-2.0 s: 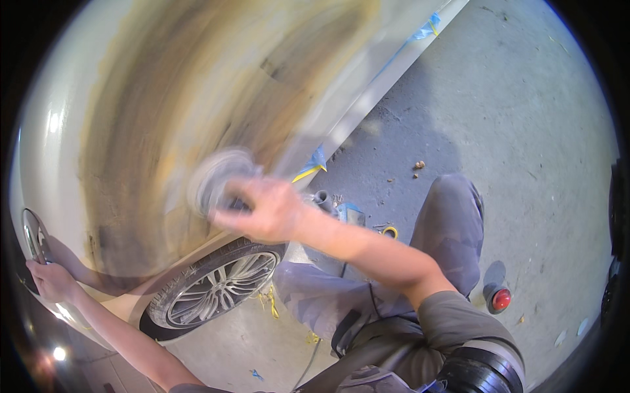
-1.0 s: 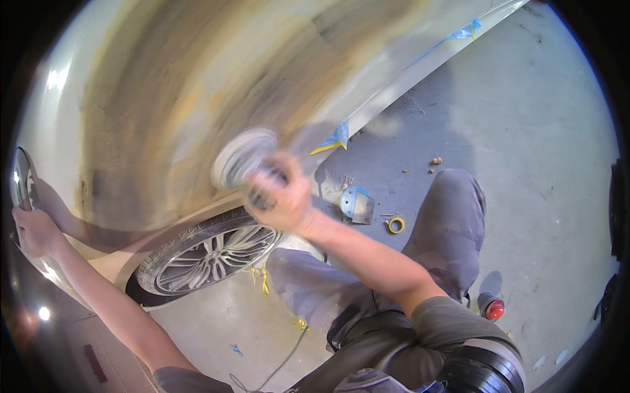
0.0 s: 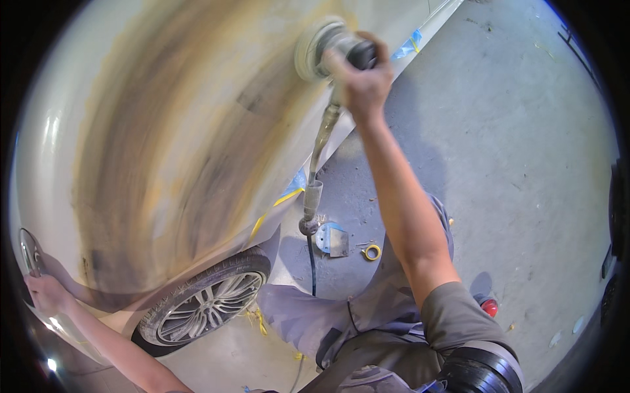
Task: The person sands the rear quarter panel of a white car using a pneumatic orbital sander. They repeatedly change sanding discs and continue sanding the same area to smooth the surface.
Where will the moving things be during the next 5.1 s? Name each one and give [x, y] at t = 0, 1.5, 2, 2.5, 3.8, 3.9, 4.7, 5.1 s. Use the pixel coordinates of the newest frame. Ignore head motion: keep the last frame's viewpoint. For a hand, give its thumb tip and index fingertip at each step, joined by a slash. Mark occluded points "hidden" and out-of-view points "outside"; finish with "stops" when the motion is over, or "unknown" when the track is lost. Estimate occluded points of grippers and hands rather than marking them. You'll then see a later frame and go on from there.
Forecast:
pneumatic orbital sander: [335, 51] [212, 242] [403, 62] [380, 193] [365, 206] [365, 205] [378, 206] [375, 215]
worn green sanding disc with white back: hidden hidden hidden [368, 188] [333, 205] [333, 205] [356, 210] [349, 219]
right hand: [321, 59]/[347, 42] [211, 265]/[195, 266] [399, 55]/[411, 50] [395, 176]/[375, 179] [355, 192]/[343, 197] [354, 192]/[343, 196] [371, 197]/[360, 197] [364, 204]/[354, 210]

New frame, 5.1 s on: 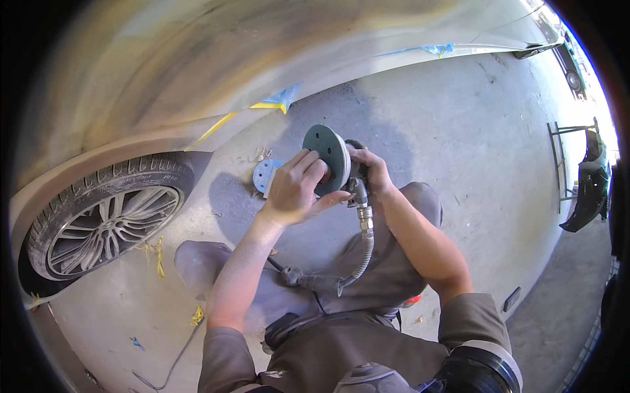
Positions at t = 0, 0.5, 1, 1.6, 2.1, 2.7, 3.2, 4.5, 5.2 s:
pneumatic orbital sander: [346, 165] [335, 163] [347, 161] [378, 150] [360, 157] hidden hidden hidden hidden
worn green sanding disc with white back: [323, 157] [312, 153] [250, 168] [210, 213] [210, 213] hidden hidden hidden hidden
left hand: [347, 199]/[318, 180] [336, 174]/[319, 179] [231, 177]/[238, 182] [245, 225]/[235, 219] [207, 362]/[206, 355] outside outside [37, 259]/[39, 261] [26, 201]/[28, 202]
right hand: [352, 147]/[333, 149] [344, 148]/[327, 151] [357, 149]/[346, 155] [372, 142]/[397, 141] [395, 204]/[396, 192] [184, 280]/[197, 268] [67, 308]/[70, 305] unknown

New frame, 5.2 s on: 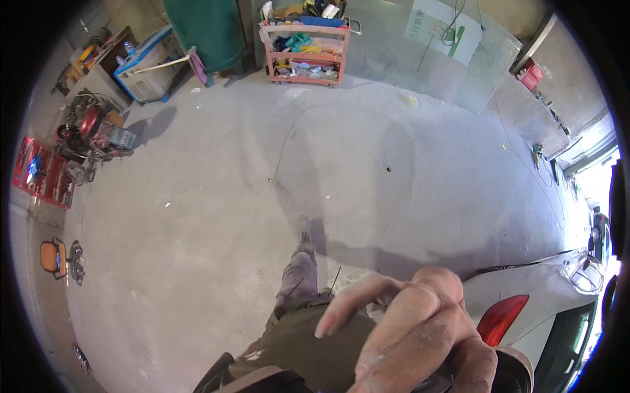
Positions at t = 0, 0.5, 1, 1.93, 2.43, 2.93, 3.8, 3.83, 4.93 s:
new teal sanding disc: hidden hidden hidden hidden [277, 19] [301, 52] [283, 326] [285, 338] outside
left hand: [259, 332]/[257, 328] [252, 115]/[250, 113] [263, 63]/[263, 61] [269, 34]/[272, 34] [275, 16]/[276, 15] [305, 41]/[306, 43] [292, 337]/[301, 343] [294, 346]/[304, 351] outside
right hand: outside outside [304, 29]/[303, 18] [306, 96]/[313, 106] [286, 112]/[290, 124] [280, 101]/[286, 110] [277, 329]/[275, 323] [280, 341]/[279, 335] outside

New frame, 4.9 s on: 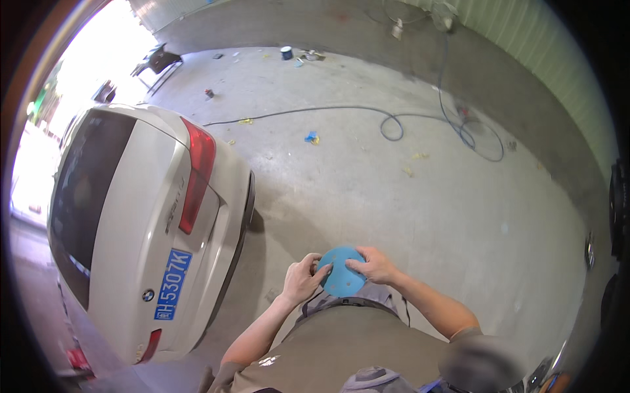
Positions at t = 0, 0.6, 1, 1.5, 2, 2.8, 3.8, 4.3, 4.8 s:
new teal sanding disc: [342, 271] [310, 100] [255, 70] [209, 67] [189, 78] [187, 109] [180, 127] [175, 117] [175, 119]
left hand: [329, 266]/[322, 262] [297, 94]/[293, 97] [246, 71]/[243, 75] [202, 70]/[201, 72] [184, 81]/[186, 82] [185, 112]/[187, 113] [179, 130]/[178, 130] [172, 121]/[172, 121] [172, 121]/[172, 122]
right hand: [347, 261]/[346, 259] [312, 94]/[312, 100] [254, 67]/[258, 71] [207, 64]/[210, 69] [186, 78]/[188, 81] [187, 111]/[191, 111] [176, 122]/[175, 126] [174, 117]/[174, 121] [174, 117]/[173, 121]

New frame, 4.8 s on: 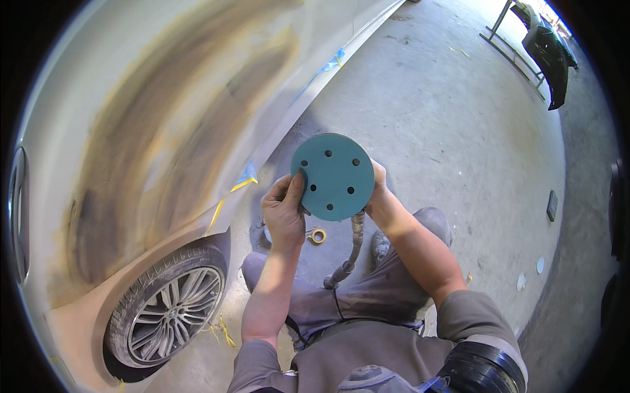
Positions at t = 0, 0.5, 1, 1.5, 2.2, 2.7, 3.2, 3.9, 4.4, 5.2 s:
pneumatic orbital sander: [343, 182] [341, 177] [274, 66] [129, 230] [118, 244] [115, 242] [124, 258] [107, 236] [105, 178] [140, 236]
left hand: [294, 176]/[301, 171] [299, 174]/[285, 167] [283, 173]/[266, 151] [159, 241]/[155, 210] [137, 267]/[142, 238] [142, 267]/[140, 242] [152, 255]/[131, 262] [142, 268]/[137, 241] [139, 217]/[146, 187] [169, 245]/[164, 220]
right hand: [354, 156]/[336, 154] [350, 156]/[330, 151] [275, 64]/[311, 28] [150, 238]/[117, 232] [135, 262]/[106, 261] [136, 268]/[106, 271] [147, 284]/[119, 291] [127, 273]/[99, 280] [128, 203]/[94, 202] [154, 251]/[128, 268]

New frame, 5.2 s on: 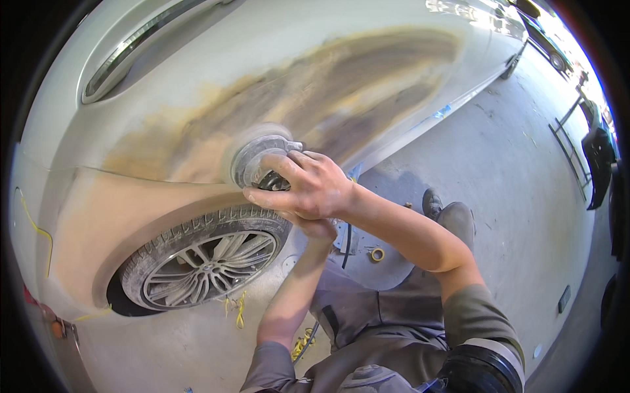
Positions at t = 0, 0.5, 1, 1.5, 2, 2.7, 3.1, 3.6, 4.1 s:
pneumatic orbital sander: [268, 165] [288, 132] [345, 82] [433, 46] [415, 58] [337, 103] [443, 55] [439, 52] [453, 50]
left hand: [293, 189]/[292, 166] [136, 26]/[124, 13] [138, 17]/[126, 34] [93, 52]/[88, 75] [79, 65]/[78, 88] [91, 49]/[86, 74] [90, 52]/[87, 77] [78, 66]/[78, 88] [76, 69]/[76, 91]
right hand: [281, 186]/[251, 184] [299, 153]/[280, 142] [339, 106]/[340, 78] [417, 53]/[432, 34] [408, 77]/[417, 57] [340, 133]/[329, 112] [437, 53]/[455, 47] [432, 60]/[450, 50] [442, 50]/[456, 45]

